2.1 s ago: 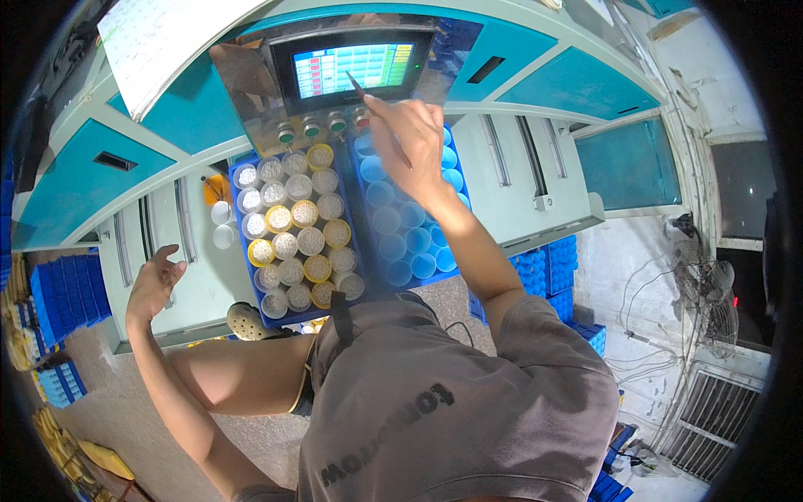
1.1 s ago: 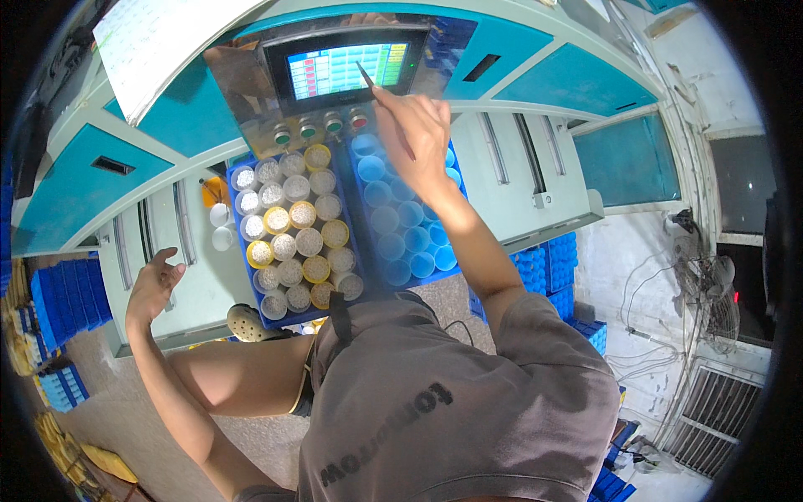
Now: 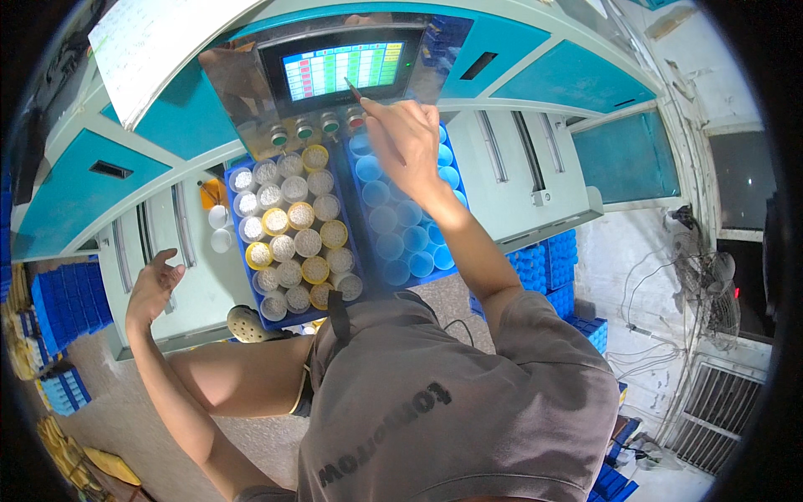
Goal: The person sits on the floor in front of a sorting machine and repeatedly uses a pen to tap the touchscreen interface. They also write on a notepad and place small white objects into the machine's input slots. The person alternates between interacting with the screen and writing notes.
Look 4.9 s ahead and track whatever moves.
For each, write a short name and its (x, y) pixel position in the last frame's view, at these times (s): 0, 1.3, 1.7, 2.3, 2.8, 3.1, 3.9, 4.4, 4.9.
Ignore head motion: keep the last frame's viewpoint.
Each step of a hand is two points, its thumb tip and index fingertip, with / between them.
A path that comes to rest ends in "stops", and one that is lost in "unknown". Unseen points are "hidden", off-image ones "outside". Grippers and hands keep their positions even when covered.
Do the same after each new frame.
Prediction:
thin dark red pen: (358, 97) (386, 78) (392, 101) (340, 107) (346, 94) (348, 97) (372, 95) (359, 102) (370, 95)
right hand: (372, 121)/(368, 106) (396, 108)/(394, 92) (398, 122)/(396, 108) (353, 132)/(349, 116) (363, 121)/(358, 102) (365, 121)/(357, 101) (386, 118)/(380, 102) (374, 126)/(367, 108) (384, 117)/(378, 101)

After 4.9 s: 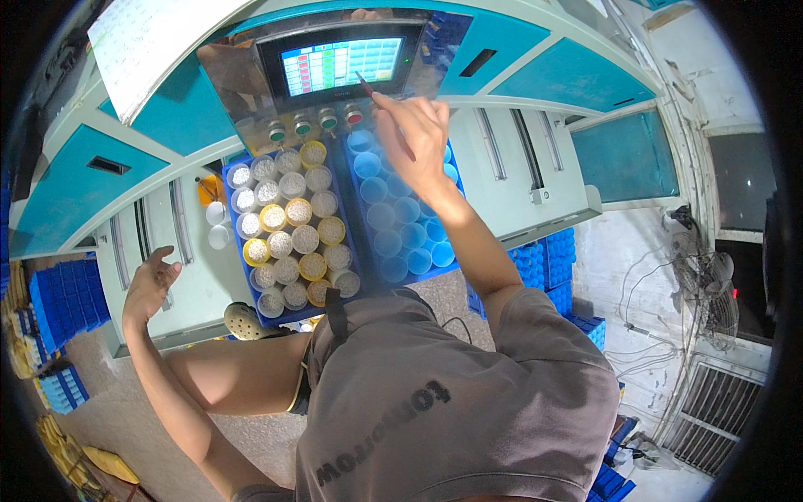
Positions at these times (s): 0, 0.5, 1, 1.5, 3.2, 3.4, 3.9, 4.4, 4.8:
thin dark red pen: (369, 90) (383, 90) (392, 95) (346, 105) (361, 97) (393, 69) (393, 88) (371, 101) (365, 101)
right hand: (382, 113)/(377, 96) (394, 111)/(389, 94) (400, 117)/(398, 103) (360, 133)/(355, 116) (372, 121)/(368, 105) (397, 101)/(398, 84) (402, 111)/(399, 95) (386, 127)/(380, 110) (380, 128)/(374, 109)

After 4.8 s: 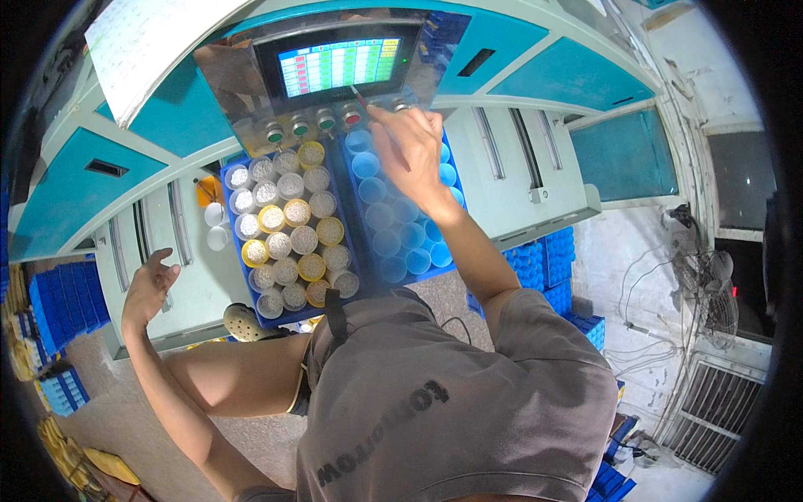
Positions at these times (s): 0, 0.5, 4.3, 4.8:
right hand: (378, 128)/(371, 110) (337, 165)/(350, 170) unknown

